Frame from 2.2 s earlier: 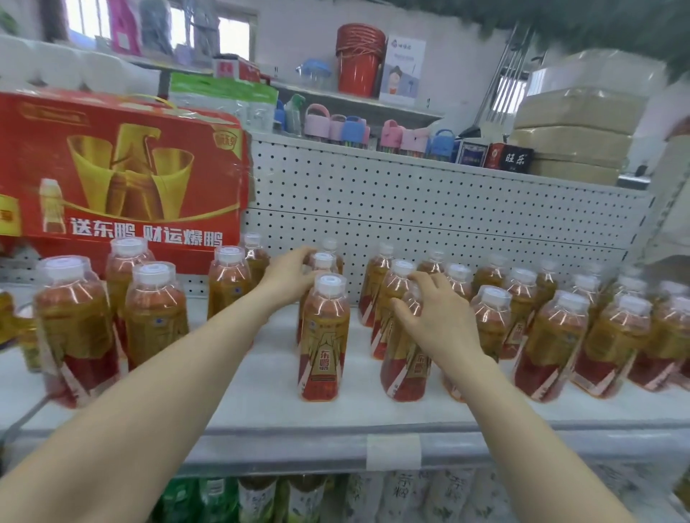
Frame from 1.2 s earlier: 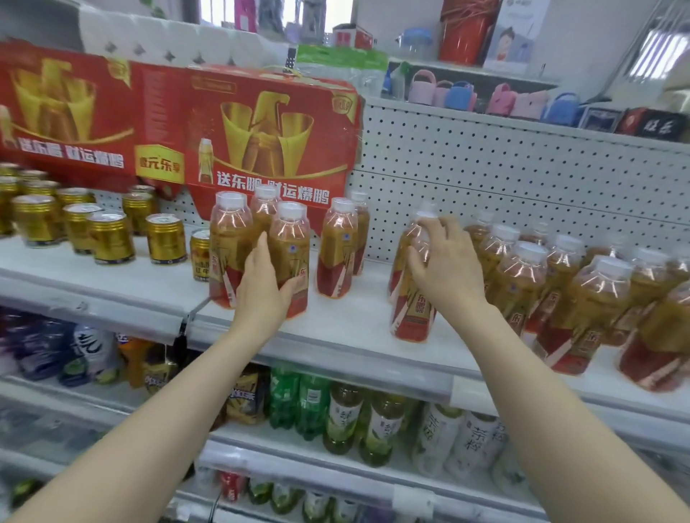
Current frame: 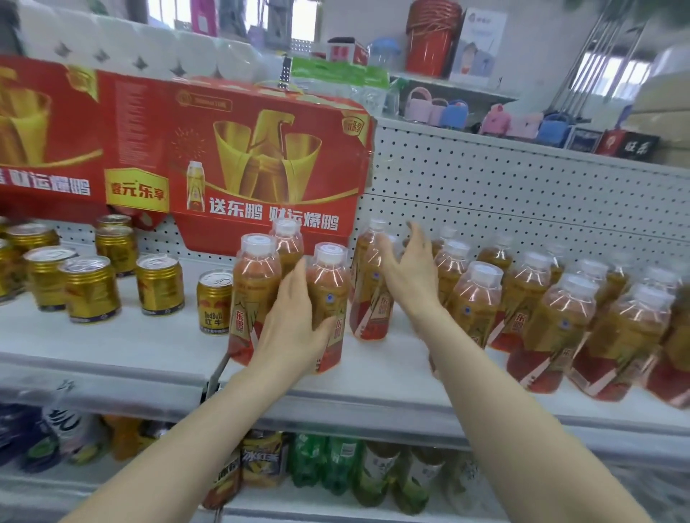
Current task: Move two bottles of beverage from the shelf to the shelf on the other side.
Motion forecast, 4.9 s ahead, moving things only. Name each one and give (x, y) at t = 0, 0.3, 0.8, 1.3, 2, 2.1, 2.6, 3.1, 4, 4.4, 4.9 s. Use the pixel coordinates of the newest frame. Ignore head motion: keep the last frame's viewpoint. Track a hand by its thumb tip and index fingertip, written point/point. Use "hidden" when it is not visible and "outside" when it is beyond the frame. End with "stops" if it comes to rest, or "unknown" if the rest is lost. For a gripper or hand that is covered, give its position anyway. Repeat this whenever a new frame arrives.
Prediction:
amber drink bottle with white cap: (254, 297) (254, 297) (254, 297) (254, 297) (254, 297) (254, 297) (258, 298) (265, 300) (232, 300) (247, 297) (253, 298)
amber drink bottle with white cap: (287, 246) (287, 246) (287, 246) (287, 246) (287, 246) (287, 246) (287, 246) (287, 246) (281, 268) (312, 283) (306, 282)
amber drink bottle with white cap: (327, 305) (324, 316) (323, 310) (328, 305) (321, 308) (321, 308) (352, 314) (374, 312) (342, 308) stops
amber drink bottle with white cap: (374, 291) (374, 291) (374, 291) (372, 289) (372, 285) (366, 294) (368, 275) stops
left hand: (338, 312)/(304, 252) (358, 257)/(346, 225) (360, 267)/(353, 241) (353, 287)/(314, 237) (310, 316)/(300, 265) (281, 315)/(273, 267) (266, 315)/(246, 285) (268, 316)/(254, 284) (231, 318)/(223, 280) (248, 316)/(238, 281) (254, 314)/(244, 276)
right hand: (380, 233)/(409, 218) (385, 216)/(392, 198) (364, 234)/(377, 220) (358, 261)/(378, 229) (372, 249)/(390, 223) (356, 262)/(377, 235) (341, 311)/(396, 254) (363, 305)/(415, 262) (250, 256)/(295, 229) (300, 250)/(348, 212) (292, 249)/(309, 219)

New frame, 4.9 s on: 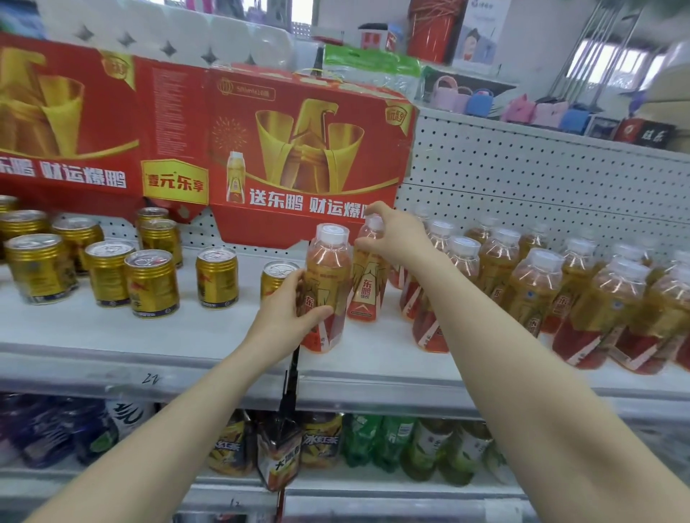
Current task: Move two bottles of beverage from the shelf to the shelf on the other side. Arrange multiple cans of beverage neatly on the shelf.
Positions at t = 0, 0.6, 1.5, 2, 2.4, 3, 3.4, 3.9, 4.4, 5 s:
amber drink bottle with white cap: (326, 288) (340, 295) (384, 290) (380, 291) (379, 288) stops
amber drink bottle with white cap: (368, 272) (369, 250) stops
amber drink bottle with white cap: (444, 297) (444, 297) (461, 300) (462, 303) (457, 302) (445, 299) stops
gold Red Bull can: (277, 285) (277, 285) (277, 285) (277, 285) (277, 285) (277, 285) (277, 285) (281, 294) (272, 313) (269, 317)
gold Red Bull can: (217, 277) (217, 277) (217, 277) (217, 277) (217, 277) (217, 277) (217, 277) (215, 288) (197, 308) (192, 310)
left hand: (331, 304)/(313, 267) (346, 311)/(332, 279) (400, 323)/(365, 291) (396, 334)/(361, 298) (395, 331)/(359, 299) (347, 328)/(342, 302) (209, 272)/(202, 239) (233, 276)/(218, 265) (213, 294)/(206, 267) (203, 290)/(194, 286)
right hand: (355, 240)/(366, 210) (425, 219)/(430, 193) (438, 295)/(481, 261) (443, 284)/(488, 246) (445, 282)/(479, 247) (438, 257)/(474, 215) (276, 277)/(284, 243) (266, 285)/(299, 258) (247, 304)/(283, 271) (240, 299)/(269, 286)

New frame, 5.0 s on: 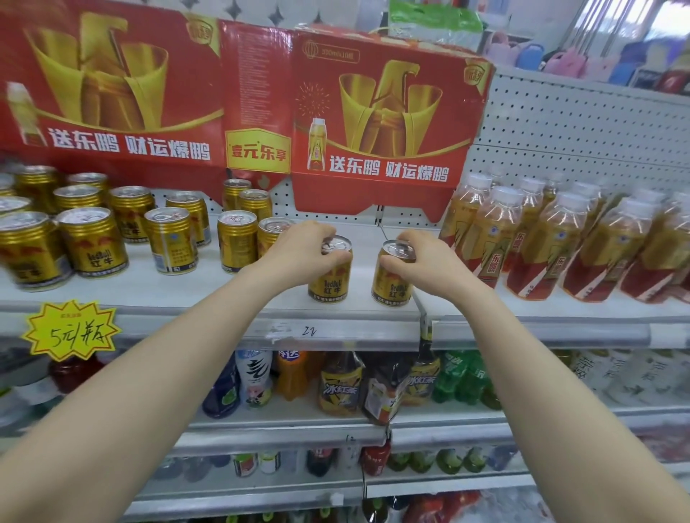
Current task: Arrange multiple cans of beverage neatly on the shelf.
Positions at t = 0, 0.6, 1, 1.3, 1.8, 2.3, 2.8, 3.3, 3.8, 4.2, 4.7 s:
gold Red Bull can: (274, 235) (274, 235) (274, 235) (274, 235) (312, 239) (375, 240) stops
gold Red Bull can: (237, 239) (237, 239) (237, 239) (239, 241) (246, 241) (321, 233) stops
gold Red Bull can: (256, 205) (256, 205) (256, 205) (256, 205) (256, 205) (256, 205) (256, 205) (256, 205) (256, 205) (255, 213) (317, 205)
gold Red Bull can: (191, 217) (191, 217) (191, 217) (191, 217) (191, 217) (191, 217) (191, 217) (191, 217) (191, 217) (195, 218) (234, 209)
left hand: (351, 249)/(330, 248) (349, 253)/(319, 256) (348, 242)/(324, 233) (244, 217)/(237, 200) (258, 225)/(244, 204) (330, 225)/(317, 209) (332, 219)/(322, 197) (336, 226)/(326, 203) (273, 195)/(264, 187) (194, 204)/(178, 201) (247, 194)/(228, 185)
right hand: (381, 256)/(394, 245) (382, 256)/(392, 245) (351, 208)/(358, 209) (278, 219)/(291, 208) (305, 229)/(326, 226) (373, 225)/(373, 207) (364, 221)/(372, 210) (367, 222)/(381, 227) (331, 194)/(337, 193) (241, 199)/(263, 198) (311, 195)/(312, 185)

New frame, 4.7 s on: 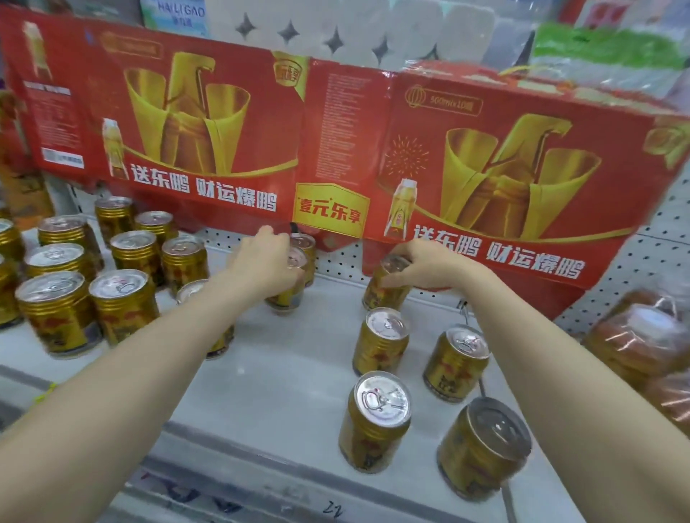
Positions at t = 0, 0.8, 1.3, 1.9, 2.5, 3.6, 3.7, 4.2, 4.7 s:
gold Red Bull can: (484, 449) (484, 449) (484, 449) (484, 449) (484, 449) (465, 442) (479, 430) stops
gold Red Bull can: (375, 422) (375, 422) (375, 422) (375, 422) (375, 422) (362, 435) (345, 424) stops
gold Red Bull can: (386, 286) (449, 311) stops
gold Red Bull can: (303, 257) (303, 257) (303, 257) (303, 257) (303, 257) (303, 257) (303, 257) (294, 262) (305, 271)
gold Red Bull can: (286, 281) (397, 294) (395, 294) (380, 300) stops
left hand: (303, 267)/(285, 251) (414, 295)/(396, 269) (408, 285)/(394, 267) (417, 302)/(406, 284) (410, 331)/(406, 308) (369, 429)/(379, 361) (318, 388)/(330, 334) (217, 312)/(225, 275) (219, 311)/(227, 272)
right hand: (380, 281)/(384, 261) (439, 295)/(454, 282) (446, 293)/(448, 282) (443, 301)/(452, 299) (449, 345)/(466, 324) (446, 393)/(456, 370) (431, 357)/(438, 337) (280, 266)/(299, 241) (281, 258)/(305, 240)

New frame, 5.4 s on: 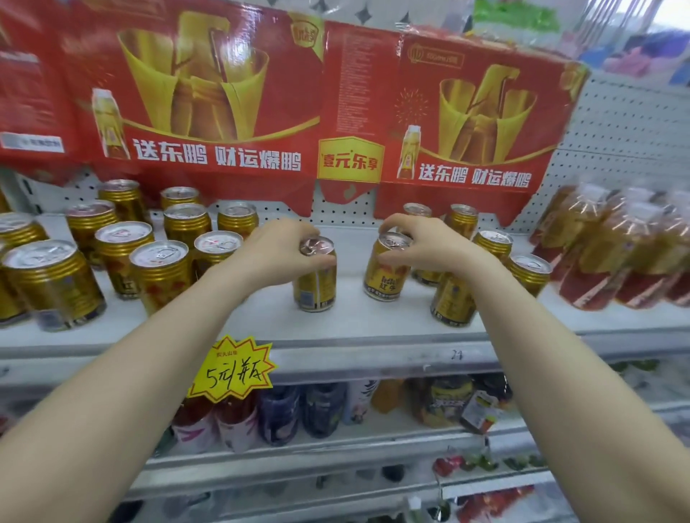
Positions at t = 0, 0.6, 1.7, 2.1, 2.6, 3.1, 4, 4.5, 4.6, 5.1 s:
gold Red Bull can: (387, 266) (403, 295) (381, 232) (367, 228) (358, 226) stops
gold Red Bull can: (315, 275) (333, 296) (318, 233) (311, 223) (305, 224) (304, 212) stops
gold Red Bull can: (218, 251) (218, 251) (218, 251) (218, 251) (218, 251) (218, 251) (227, 267) (306, 255) stops
gold Red Bull can: (238, 219) (238, 219) (238, 219) (238, 219) (238, 219) (238, 219) (282, 242) (374, 255) stops
left hand: (336, 256)/(317, 241) (356, 278)/(344, 251) (331, 224)/(322, 200) (322, 215)/(313, 190) (311, 217)/(307, 191) (298, 214)/(296, 194) (251, 257)/(229, 236) (325, 240)/(306, 224) (327, 243)/(307, 228) (322, 234)/(305, 238)
right hand: (379, 254)/(378, 230) (389, 272)/(389, 253) (373, 223)/(381, 191) (361, 220)/(364, 198) (353, 213)/(355, 198) (355, 210)/(353, 193) (271, 226)/(282, 207) (376, 240)/(371, 220) (375, 239)/(370, 217) (374, 236)/(372, 237)

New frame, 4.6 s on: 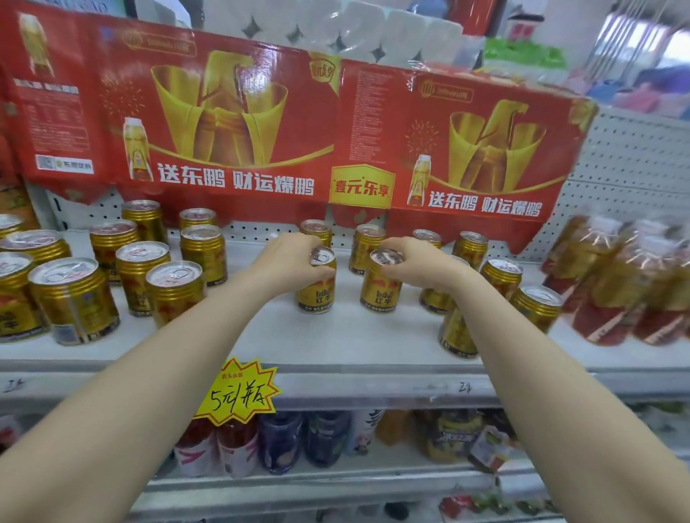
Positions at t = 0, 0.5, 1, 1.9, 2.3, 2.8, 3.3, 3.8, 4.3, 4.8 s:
gold Red Bull can: (316, 280) (317, 278) (320, 277) (321, 266) stops
gold Red Bull can: (177, 291) (177, 291) (177, 291) (193, 298) (288, 294) (392, 309) (388, 306) (386, 304) (382, 303) (399, 308)
gold Red Bull can: (74, 301) (74, 301) (74, 301) (86, 302) (128, 286) (295, 300) (323, 315) stops
left hand: (336, 268)/(317, 252) (332, 259)/(315, 262) (327, 262)/(313, 258) (91, 287)/(89, 257) (133, 281)/(121, 237) (312, 288)/(307, 253) (343, 294)/(330, 279) (363, 293)/(328, 271) (346, 306)/(338, 278) (206, 275)/(205, 241)
right hand: (383, 265)/(379, 243) (382, 262)/(380, 263) (379, 261)/(377, 253) (141, 295)/(183, 257) (243, 286)/(274, 253) (369, 300)/(388, 270) (375, 294)/(388, 281) (376, 295)/(385, 278) (383, 298)/(386, 273) (314, 244)/(316, 228)

